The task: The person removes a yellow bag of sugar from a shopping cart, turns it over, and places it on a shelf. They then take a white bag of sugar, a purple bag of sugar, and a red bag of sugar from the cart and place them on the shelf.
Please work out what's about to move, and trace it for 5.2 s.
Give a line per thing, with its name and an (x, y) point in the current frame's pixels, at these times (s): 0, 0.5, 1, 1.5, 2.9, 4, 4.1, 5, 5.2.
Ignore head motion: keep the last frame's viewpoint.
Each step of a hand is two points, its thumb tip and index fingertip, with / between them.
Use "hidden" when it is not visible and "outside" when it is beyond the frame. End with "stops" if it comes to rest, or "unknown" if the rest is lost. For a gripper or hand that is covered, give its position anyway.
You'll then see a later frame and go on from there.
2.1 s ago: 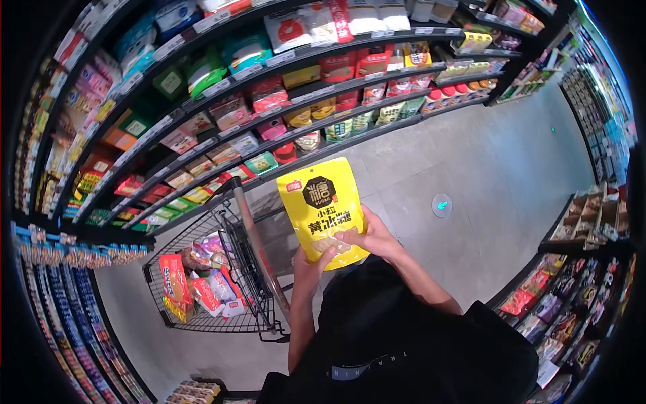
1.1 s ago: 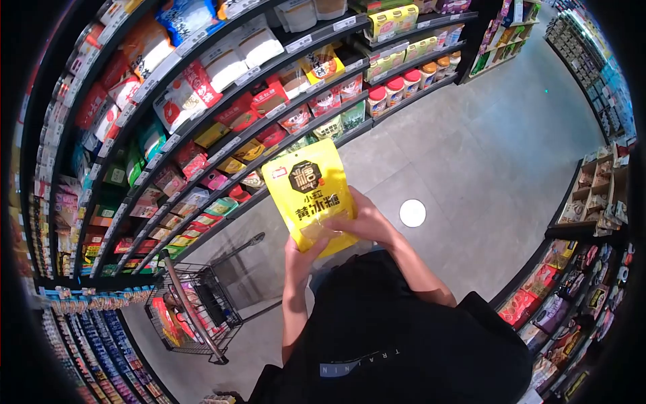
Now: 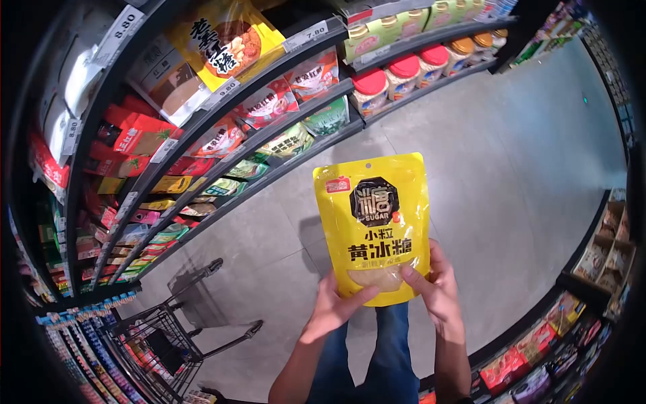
yellow rock sugar bag: (374, 229) (358, 156) (333, 141) (319, 174) outside outside outside outside outside
left hand: (375, 288)/(363, 261) (371, 217)/(358, 202) (353, 205)/(342, 190) (343, 239)/(334, 216) (273, 15)/(259, 30) (274, 4)/(266, 16) (273, 12)/(255, 20) (281, 364)/(283, 361) (240, 401)/(248, 398)
right hand: (403, 269)/(408, 242) (396, 186)/(393, 167) (379, 168)/(376, 151) (365, 198)/(361, 178) outside (306, 25)/outside (311, 25)/outside (342, 352)/(317, 330) (247, 388)/(226, 374)

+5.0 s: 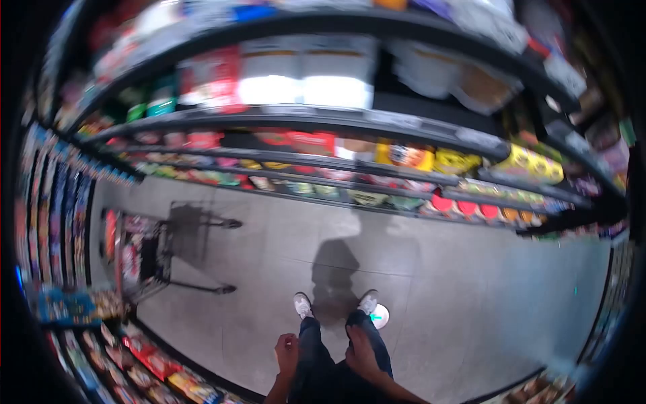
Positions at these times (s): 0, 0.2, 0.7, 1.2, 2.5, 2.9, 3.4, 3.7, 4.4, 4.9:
red and white Taikoo sugar bag: hidden hidden (110, 270) (110, 270) (129, 261) (127, 265) (96, 291) (118, 321) (186, 397) outside
shopping cart: (139, 252) (139, 252) (139, 252) (130, 249) (129, 250) (130, 248) (133, 252) (140, 262) (181, 305) (221, 325)
left hand: (294, 334)/(293, 334) (235, 346)/(240, 346) (116, 323)/(113, 321) (118, 302)/(119, 306) (141, 265)/(146, 270) (135, 263)/(135, 266) (103, 294)/(108, 293) (128, 322)/(130, 320) (198, 388)/(194, 381) outside
right hand: (350, 343)/(350, 325) (284, 341)/(277, 326) (131, 310)/(133, 307) (113, 274)/(114, 269) (107, 287)/(108, 283) (118, 302)/(126, 291) (125, 307)/(134, 290) (146, 327)/(152, 306) (232, 398)/(237, 377) outside/(315, 392)

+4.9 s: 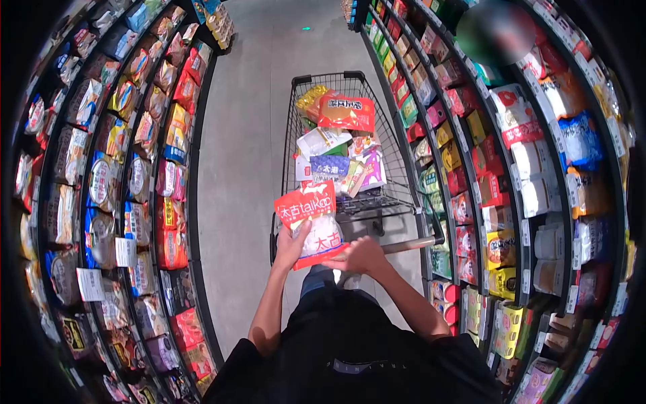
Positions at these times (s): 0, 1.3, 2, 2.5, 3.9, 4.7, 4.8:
red and white Taikoo sugar bag: (311, 224) (438, 277) (470, 370) (507, 354) (589, 290) stops
shopping cart: (343, 157) (348, 188) stops
left hand: (309, 223)/(305, 216) (410, 293)/(421, 254) (449, 363)/(473, 345) (496, 351)/(511, 337) (582, 289)/(591, 274) (371, 278)/(370, 270) (372, 277)/(372, 270)
right hand: (328, 269)/(353, 259) (429, 299)/(435, 284) (454, 378)/(463, 371) (495, 365)/(504, 359) (576, 316)/(582, 316) (396, 289)/(396, 285) (397, 278)/(398, 273)

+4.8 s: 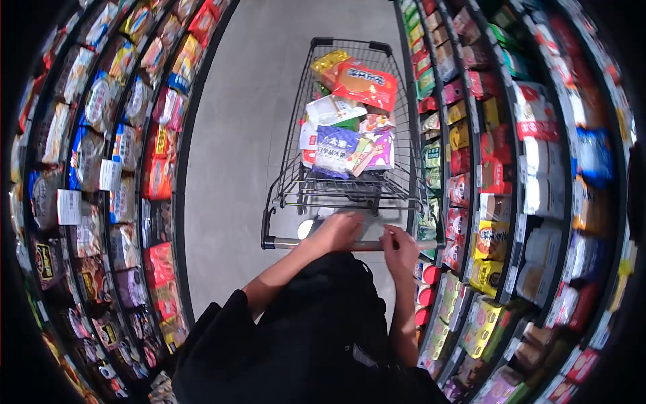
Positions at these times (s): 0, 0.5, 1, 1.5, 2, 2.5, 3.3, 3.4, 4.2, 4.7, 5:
purple and white sugar bag: (335, 151) (335, 146) (335, 157) (363, 141) (435, 203) (456, 342) (457, 360) (463, 350) (592, 264) stops
left hand: (360, 226)/(361, 220) (322, 144)/(320, 139) (325, 168)/(322, 163) (349, 144)/(350, 136) (418, 198)/(424, 193) (455, 338)/(458, 333) (456, 358)/(461, 351) (463, 347)/(467, 340) (595, 263)/(601, 256) (585, 254)/(591, 247) (582, 252)/(585, 234)
right hand: (387, 233)/(389, 228) (351, 150)/(352, 148) (343, 159)/(344, 159) (370, 149)/(373, 144) (434, 227)/(441, 215) (443, 358)/(451, 351) (445, 371)/(452, 365) (451, 361)/(459, 354) (592, 274)/(590, 279) (585, 273)/(584, 284) (582, 274)/(581, 284)

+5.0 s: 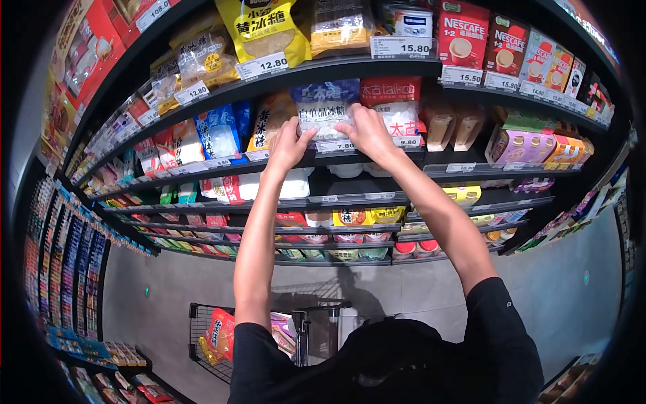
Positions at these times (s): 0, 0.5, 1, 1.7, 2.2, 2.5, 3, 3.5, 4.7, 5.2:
red brown-sugar bag: (221, 334) (221, 334) (221, 334) (221, 334) (221, 334) (221, 334) (221, 334) (221, 334) (152, 295) (162, 308)
shopping cart: (257, 343) (257, 343) (257, 343) (264, 354) (225, 341) (208, 336) (196, 329) (167, 314) (155, 304) (155, 304)
left hand: (315, 132)/(299, 128) (311, 137)/(289, 121) (305, 331)/(302, 327) (307, 400)/(311, 402) (256, 384)/(262, 388) (237, 376)/(244, 381) (220, 367)/(228, 375) (183, 349)/(190, 354) (135, 327)/(140, 324) (137, 316)/(140, 315)
right hand: (339, 125)/(354, 116) (355, 137)/(361, 120) (304, 313)/(303, 309) (310, 358)/(318, 356) (253, 349)/(258, 347) (192, 331)/(195, 330) (213, 308)/(215, 307) (175, 296)/(181, 294) (138, 293)/(139, 292) (138, 301)/(141, 297)

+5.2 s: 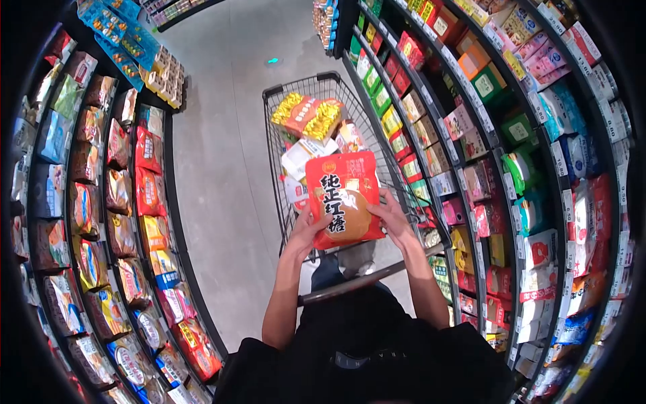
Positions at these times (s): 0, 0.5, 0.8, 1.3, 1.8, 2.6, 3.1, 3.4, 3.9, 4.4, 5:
red brown-sugar bag: (344, 199) (356, 226) (398, 230) (468, 294) (456, 318) (461, 318) (458, 304) (453, 299) (450, 305) (451, 316) (433, 314)
left hand: (332, 216)/(325, 199) (345, 252)/(333, 225) (379, 254)/(373, 226) (451, 295)/(459, 277) (445, 313)/(454, 302) (450, 315)/(456, 303) (439, 303)/(451, 291) (432, 296)/(444, 285) (452, 289)/(445, 289) (434, 313)/(448, 301) (420, 320)/(427, 306)
right hand: (369, 208)/(369, 193) (380, 244)/(387, 216) (413, 255)/(423, 235) (463, 316)/(474, 309) (451, 338)/(454, 337) (456, 338)/(459, 335) (456, 325)/(459, 322) (453, 320)/(455, 317) (446, 325)/(450, 323) (446, 336)/(449, 334) (427, 334)/(431, 327)

